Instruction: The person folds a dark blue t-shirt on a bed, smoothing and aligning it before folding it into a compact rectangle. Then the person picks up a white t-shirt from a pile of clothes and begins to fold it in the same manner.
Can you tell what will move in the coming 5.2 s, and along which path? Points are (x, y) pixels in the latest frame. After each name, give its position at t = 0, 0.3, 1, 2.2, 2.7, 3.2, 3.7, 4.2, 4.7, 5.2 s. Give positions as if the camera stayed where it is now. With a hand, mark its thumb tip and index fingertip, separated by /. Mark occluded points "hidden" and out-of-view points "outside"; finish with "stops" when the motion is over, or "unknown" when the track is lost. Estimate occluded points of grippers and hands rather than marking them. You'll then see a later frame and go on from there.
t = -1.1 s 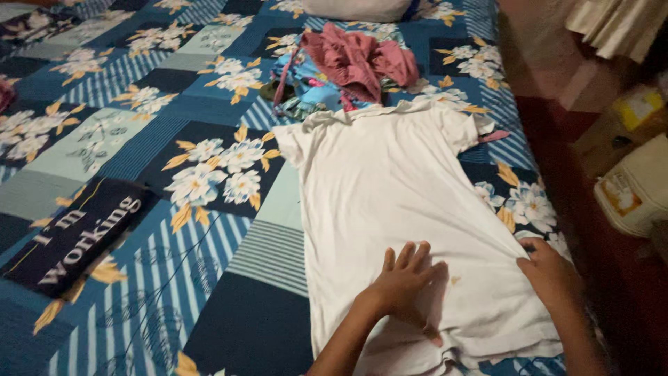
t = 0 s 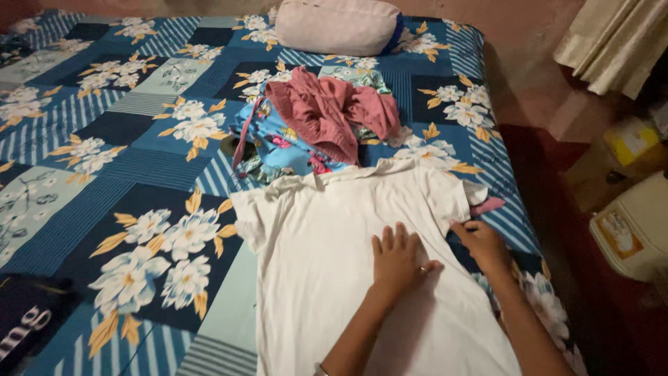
white t-shirt: (360, 287) (357, 262) (354, 249) (360, 222) (356, 222) (361, 230) stops
pink fabric strip: (487, 206) (491, 202) hidden hidden hidden (501, 200) stops
left hand: (437, 265)/(413, 231) (440, 245)/(420, 206) (446, 203)/(418, 174) (392, 148)/(396, 142) (451, 180)/(444, 160) (460, 179)/(445, 152) (445, 174)/(443, 153) (433, 185)/(431, 167) (353, 207)/(348, 183) (288, 213)/(272, 185)
right hand: (453, 226)/(463, 234) (492, 203)/(494, 205) (458, 185)/(460, 171) (467, 166)/(474, 161) (466, 167)/(472, 173) (454, 200)/(468, 188) (459, 189)/(479, 165) (438, 195)/(447, 176) (354, 202)/(357, 180) (298, 195)/(304, 168)

